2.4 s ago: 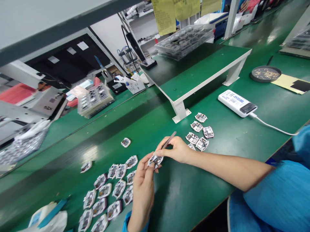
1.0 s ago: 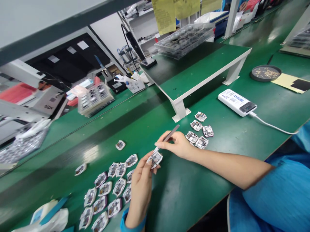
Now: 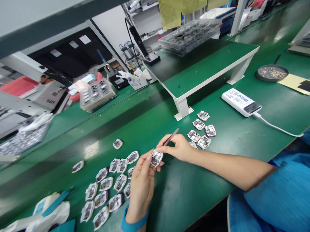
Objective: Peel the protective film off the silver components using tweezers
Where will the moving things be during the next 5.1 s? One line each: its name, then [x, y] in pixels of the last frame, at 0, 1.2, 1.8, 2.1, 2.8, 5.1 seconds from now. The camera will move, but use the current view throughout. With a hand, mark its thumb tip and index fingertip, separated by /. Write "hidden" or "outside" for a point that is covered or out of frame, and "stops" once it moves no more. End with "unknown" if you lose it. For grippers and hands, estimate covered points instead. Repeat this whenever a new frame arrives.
silver watch-case component: [156, 159] [158, 161] [157, 162] [157, 162] [156, 161] [136, 128]
left hand: [153, 154]/[155, 152] [158, 155]/[159, 156] [158, 155]/[159, 158] [158, 155]/[159, 156] [157, 156]/[159, 153] unknown
right hand: [155, 150]/[157, 149] [156, 151]/[158, 152] [156, 153]/[159, 154] [155, 153]/[158, 151] [155, 151]/[158, 153] [162, 140]/[162, 140]

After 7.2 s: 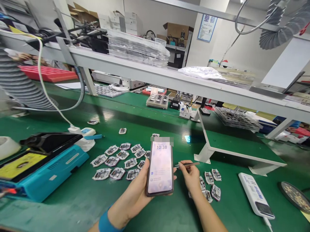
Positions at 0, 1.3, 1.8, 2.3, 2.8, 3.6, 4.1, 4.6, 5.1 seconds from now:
silver watch-case component: [123, 131] [123, 131] [123, 131] [135, 134] [146, 136] [169, 182] [168, 186] [165, 186] [163, 185]
black smartphone: [160, 168] [121, 50] [137, 63] [131, 61] [131, 61] hidden hidden hidden hidden
left hand: [151, 157]/[166, 158] [117, 44]/[125, 43] [127, 56]/[134, 57] [125, 116]/[120, 114] [150, 133]/[149, 132] [172, 168]/[172, 164] [172, 166]/[173, 167] [175, 168]/[173, 168] [174, 170]/[173, 167]

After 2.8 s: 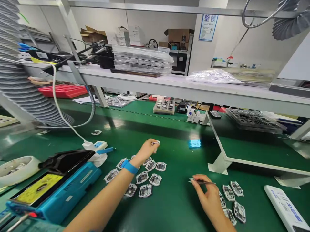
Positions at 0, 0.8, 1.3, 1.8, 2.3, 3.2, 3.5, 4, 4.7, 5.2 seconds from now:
silver watch-case component: [156, 143] [183, 191] [183, 195] [180, 196] [179, 195] [178, 195] [178, 197] [179, 197] [176, 197] [181, 197]
left hand: [160, 143]/[159, 142] [187, 186]/[187, 179] [187, 184]/[188, 183] [191, 186]/[189, 184] [191, 188]/[188, 182] [188, 188]/[188, 183] [188, 189]/[188, 183] [188, 190]/[189, 184] [188, 185]/[187, 183] [185, 180]/[188, 182]
right hand: [194, 180]/[193, 180] [199, 177]/[199, 177] [193, 180]/[194, 182] [194, 180]/[195, 181] [195, 179]/[196, 181] [195, 179]/[196, 181] [194, 180]/[195, 181] [195, 180]/[196, 181] [193, 182]/[193, 184] [194, 181]/[195, 182]

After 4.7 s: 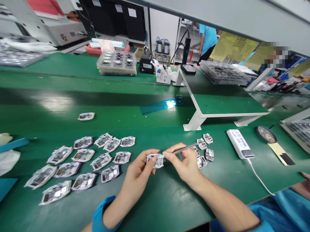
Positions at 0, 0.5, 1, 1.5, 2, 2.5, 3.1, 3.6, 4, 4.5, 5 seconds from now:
metal tweezers: [180, 150] [181, 148] [179, 148] [179, 148] [179, 148] [179, 149] [179, 149] [180, 149] [178, 155] [181, 166] [178, 155]
silver watch-case component: [155, 160] [157, 161] [154, 161] [156, 162] [155, 163] [153, 164] [152, 163] [152, 166] [147, 168] [145, 170] [148, 170]
left hand: [160, 157]/[159, 153] [155, 153]/[160, 152] [157, 156]/[161, 153] [161, 160]/[163, 155] [159, 163]/[163, 156] [159, 164]/[164, 157] [156, 158]/[161, 156] [158, 156]/[160, 158] [156, 153]/[159, 157] [157, 155]/[158, 160] [159, 156]/[159, 162]
right hand: [165, 152]/[166, 154] [167, 151]/[168, 151] [165, 152]/[166, 153] [165, 150]/[167, 152] [166, 150]/[168, 152] [165, 154]/[167, 155] [166, 152]/[167, 152] [165, 152]/[166, 151] [163, 159]/[164, 159] [161, 166]/[160, 169] [164, 158]/[164, 158]

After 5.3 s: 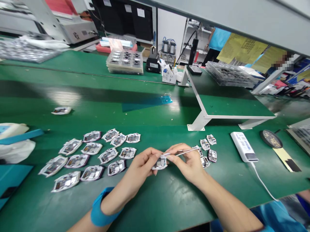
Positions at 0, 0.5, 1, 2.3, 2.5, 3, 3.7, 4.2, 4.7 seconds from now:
metal tweezers: [182, 153] [182, 153] [184, 152] [182, 161] [180, 161] [187, 171] [186, 168] [184, 157] [185, 150]
silver watch-case component: [159, 163] [159, 164] [159, 160] [151, 130] [143, 118] [127, 112] stops
silver watch-case component: hidden hidden hidden [197, 152] [197, 152] [197, 152] [190, 145] [161, 151] [159, 153]
left hand: [165, 152]/[163, 159] [165, 153]/[163, 160] [166, 155]/[165, 155] [158, 135]/[157, 130] [151, 120]/[148, 117] [179, 135]/[181, 129] [193, 149]/[189, 144] [167, 160]/[165, 142] [163, 153]/[163, 147]
right hand: [168, 156]/[168, 156] [167, 156]/[168, 157] [169, 153]/[169, 154] [170, 159]/[169, 160] [169, 161]/[168, 162] [172, 167]/[173, 167] [171, 164]/[171, 165] [170, 155]/[170, 156] [171, 151]/[172, 150]

